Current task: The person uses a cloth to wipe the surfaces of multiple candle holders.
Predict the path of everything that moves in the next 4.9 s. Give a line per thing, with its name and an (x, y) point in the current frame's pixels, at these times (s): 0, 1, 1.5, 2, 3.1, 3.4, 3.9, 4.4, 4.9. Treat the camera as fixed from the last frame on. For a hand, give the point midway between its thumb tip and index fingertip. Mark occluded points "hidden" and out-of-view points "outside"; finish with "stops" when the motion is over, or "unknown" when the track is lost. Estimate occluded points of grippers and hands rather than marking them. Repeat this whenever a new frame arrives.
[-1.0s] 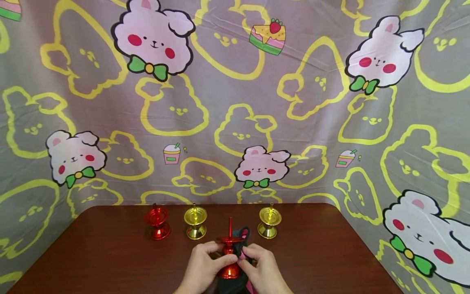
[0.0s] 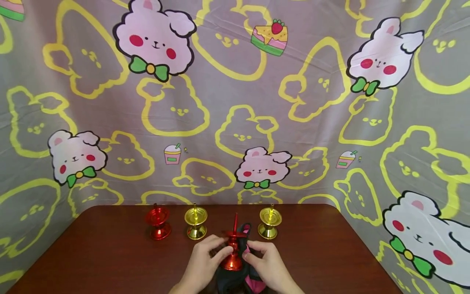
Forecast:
red candle holder: (234, 247) (232, 249) (231, 247) (230, 247) (228, 251) (224, 253) (224, 249) (228, 250) (229, 251)
dark gray and pink cloth: (242, 266) (241, 264) (242, 262) (240, 260) (239, 260) (237, 258) (237, 258) (239, 261) (239, 261)
right hand: (239, 250) (236, 252) (238, 251) (235, 253) (237, 253) (232, 258) (233, 252) stops

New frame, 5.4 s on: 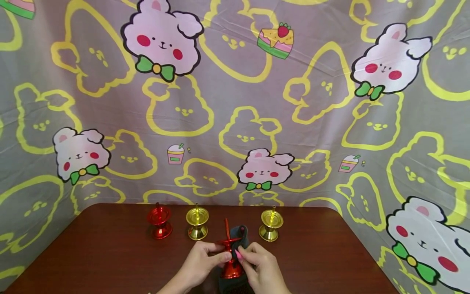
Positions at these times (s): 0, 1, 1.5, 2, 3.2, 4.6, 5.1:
left hand: (231, 254) (225, 245) (230, 249) (232, 252) stops

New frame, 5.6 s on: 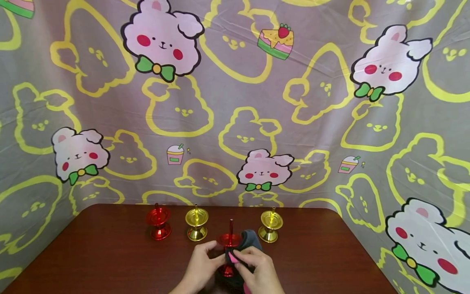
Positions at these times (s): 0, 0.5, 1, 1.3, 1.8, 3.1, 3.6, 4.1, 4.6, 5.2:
right hand: (232, 258) (241, 250) (239, 251) (238, 253) (239, 255) (239, 252) (240, 256) (238, 254) (240, 249) (240, 257)

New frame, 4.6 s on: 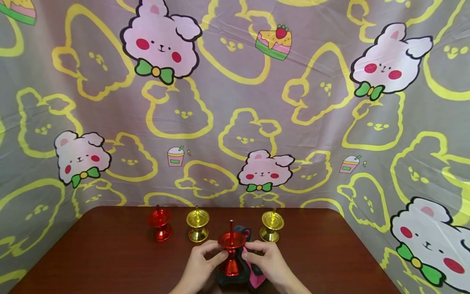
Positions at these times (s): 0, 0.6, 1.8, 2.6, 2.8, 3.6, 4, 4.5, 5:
red candle holder: (232, 251) (234, 255) (236, 251) (237, 255) (236, 254) (231, 250) (227, 237) (233, 228) (235, 225)
dark gray and pink cloth: (243, 265) (245, 267) (246, 265) (248, 269) (247, 269) (244, 264) (248, 264) (260, 273) (270, 277)
left hand: (229, 251) (236, 255) (236, 253) (238, 257) (239, 256) (233, 251) (228, 239) (234, 229) (236, 228)
right hand: (241, 251) (241, 258) (244, 254) (244, 258) (243, 256) (246, 252) (260, 253) (279, 280) (293, 289)

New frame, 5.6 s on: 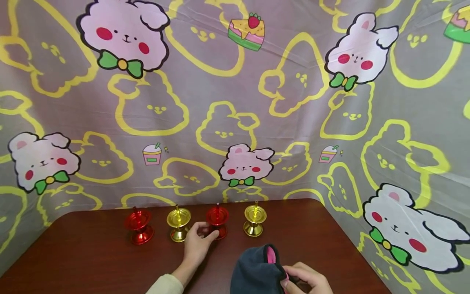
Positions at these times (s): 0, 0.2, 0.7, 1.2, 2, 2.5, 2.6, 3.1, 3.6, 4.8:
gold candle holder: (254, 220) (254, 220) (254, 220) (255, 220) (241, 230) (222, 261) (222, 266) (221, 270) (225, 274) (222, 262)
dark gray and pink cloth: (258, 271) (266, 271) (275, 272) (280, 273) (274, 265) (247, 255) (240, 254) (233, 258) (235, 266) (237, 264)
left hand: (214, 230) (220, 238) (251, 225) (256, 221) (244, 231) (224, 260) (225, 264) (224, 268) (228, 276) (226, 268)
right hand: (281, 278) (288, 275) (298, 277) (301, 280) (290, 254) (253, 238) (245, 239) (230, 251) (232, 265) (225, 268)

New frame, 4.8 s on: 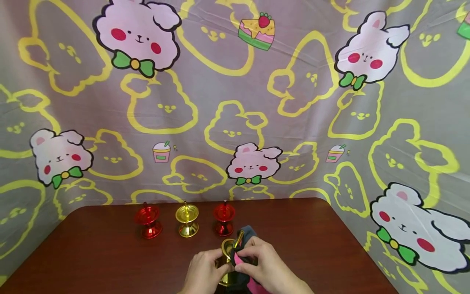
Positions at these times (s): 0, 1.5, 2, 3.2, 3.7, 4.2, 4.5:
left hand: (234, 265) (236, 268) (236, 268) (237, 272) (242, 272) (237, 264) (233, 263)

